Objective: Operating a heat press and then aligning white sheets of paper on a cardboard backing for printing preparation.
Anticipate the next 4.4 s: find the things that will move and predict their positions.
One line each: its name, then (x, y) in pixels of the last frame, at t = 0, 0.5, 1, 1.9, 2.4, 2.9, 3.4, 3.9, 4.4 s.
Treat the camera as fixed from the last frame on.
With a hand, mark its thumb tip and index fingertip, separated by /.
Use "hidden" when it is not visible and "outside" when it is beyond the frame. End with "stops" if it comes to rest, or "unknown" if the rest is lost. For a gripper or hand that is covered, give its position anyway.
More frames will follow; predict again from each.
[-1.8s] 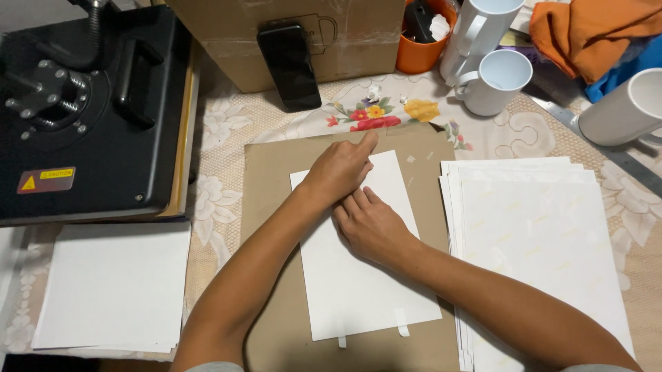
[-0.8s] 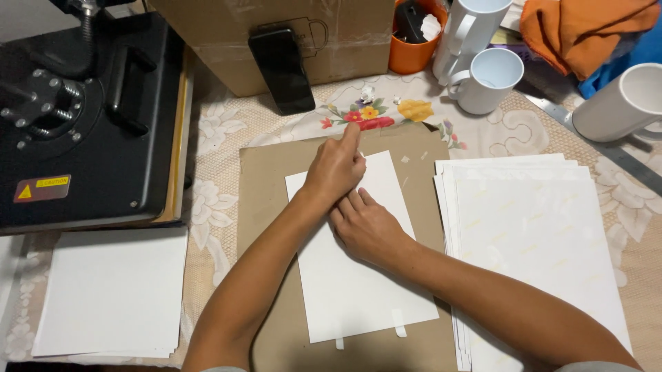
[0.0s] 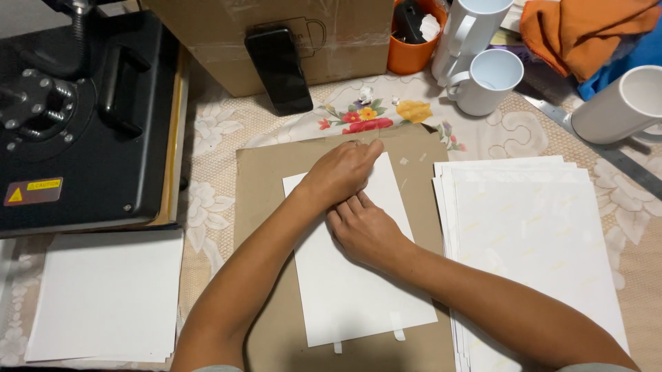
small piece of white tape: hidden hidden hidden (347, 134) (370, 93) (372, 96) (370, 90) stops
left hand: (365, 165)/(371, 162) (360, 165)/(359, 154) (356, 162)/(359, 153) (342, 132)/(341, 123) (358, 77)/(363, 76) (368, 106)/(369, 93) (367, 100)/(365, 99) (369, 102)/(365, 96) (365, 103)/(360, 85)
right hand: (332, 228)/(338, 213) (332, 226)/(333, 206) (330, 226)/(325, 200) stops

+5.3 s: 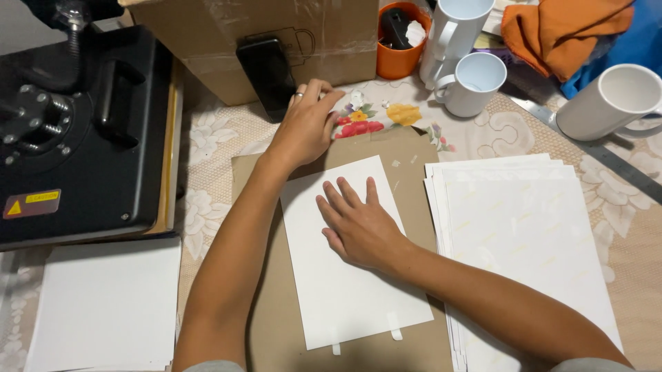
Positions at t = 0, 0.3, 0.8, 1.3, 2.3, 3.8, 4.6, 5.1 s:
white paper sheet with dark blue backing: (356, 254) (355, 252) (344, 267) (337, 228) (349, 247) (345, 242) stops
small strip of white tape: (395, 328) (395, 328) (378, 355) (354, 285) (315, 170) (315, 163) stops
left hand: (338, 116)/(344, 98) (313, 206)/(304, 168) (317, 232)/(306, 188) (279, 218)/(287, 191) (315, 318)/(314, 291) (309, 175)/(320, 171) (307, 174)/(309, 175) (315, 179)/(321, 179)
right hand: (324, 230)/(317, 200) (373, 218)/(371, 183) (390, 251)/(406, 208) (370, 189)/(353, 153) (345, 242)/(346, 215) (331, 235)/(320, 206) stops

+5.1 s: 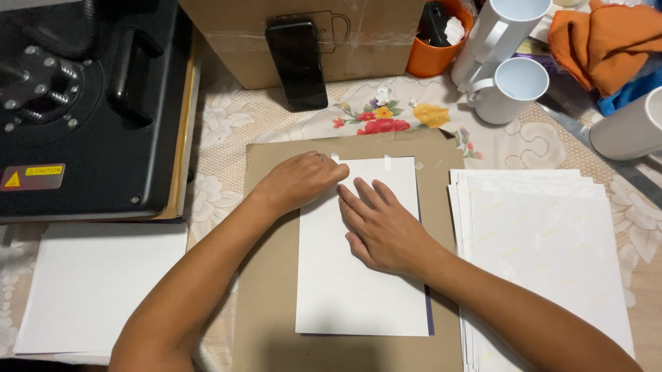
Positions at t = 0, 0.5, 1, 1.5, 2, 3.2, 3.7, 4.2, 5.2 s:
left hand: (332, 175)/(339, 175) (332, 169)/(332, 167) (331, 171)/(330, 167) (333, 165)/(342, 158) (333, 168)/(330, 161) (334, 170)/(335, 162) (330, 163)/(335, 157) (331, 167)/(324, 158) (332, 168)/(343, 156)

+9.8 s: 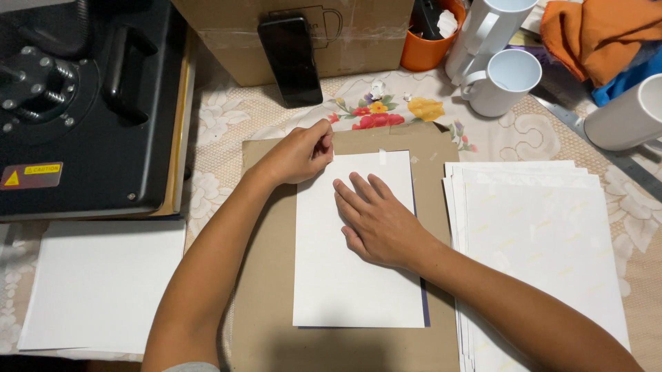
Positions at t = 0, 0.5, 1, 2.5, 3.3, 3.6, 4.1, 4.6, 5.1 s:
small strip of white tape: (332, 151) (332, 152) (332, 153) (328, 160) (329, 163) stops
left hand: (329, 161)/(326, 149) (330, 159)/(326, 149) (328, 157)/(324, 148) (322, 159)/(324, 157) (324, 163)/(325, 160) (325, 165)/(324, 163) (325, 166)/(325, 164) (323, 168)/(325, 172) (320, 167)/(323, 171)

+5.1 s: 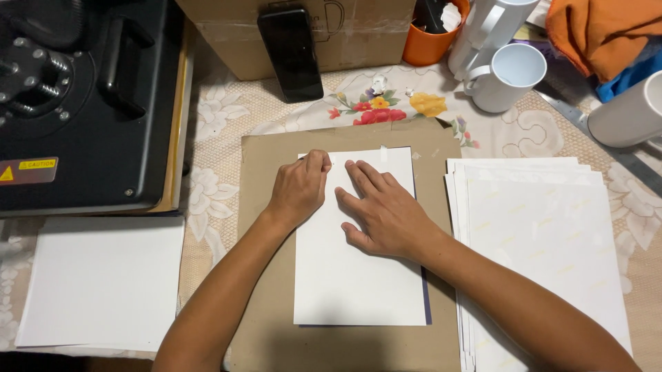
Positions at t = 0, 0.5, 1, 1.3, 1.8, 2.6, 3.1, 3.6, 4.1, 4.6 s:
small strip of white tape: (331, 164) hidden hidden hidden hidden hidden (377, 83) (378, 85) stops
left hand: (321, 164)/(324, 168) (320, 167)/(325, 170) (319, 172)/(324, 175) (317, 173)/(324, 178) (318, 178)/(325, 184) (310, 141)/(297, 124) (373, 80)/(358, 71) (392, 90)/(372, 75) (372, 81)/(370, 77) (375, 163)/(380, 159)
right hand: (345, 227)/(332, 192) (344, 227)/(332, 192) (344, 226)/(332, 193) (344, 228)/(333, 193) (344, 227)/(334, 194) (344, 228)/(334, 194) (344, 228)/(334, 195) (346, 226)/(347, 197) (347, 227)/(346, 196) (346, 226)/(349, 192)

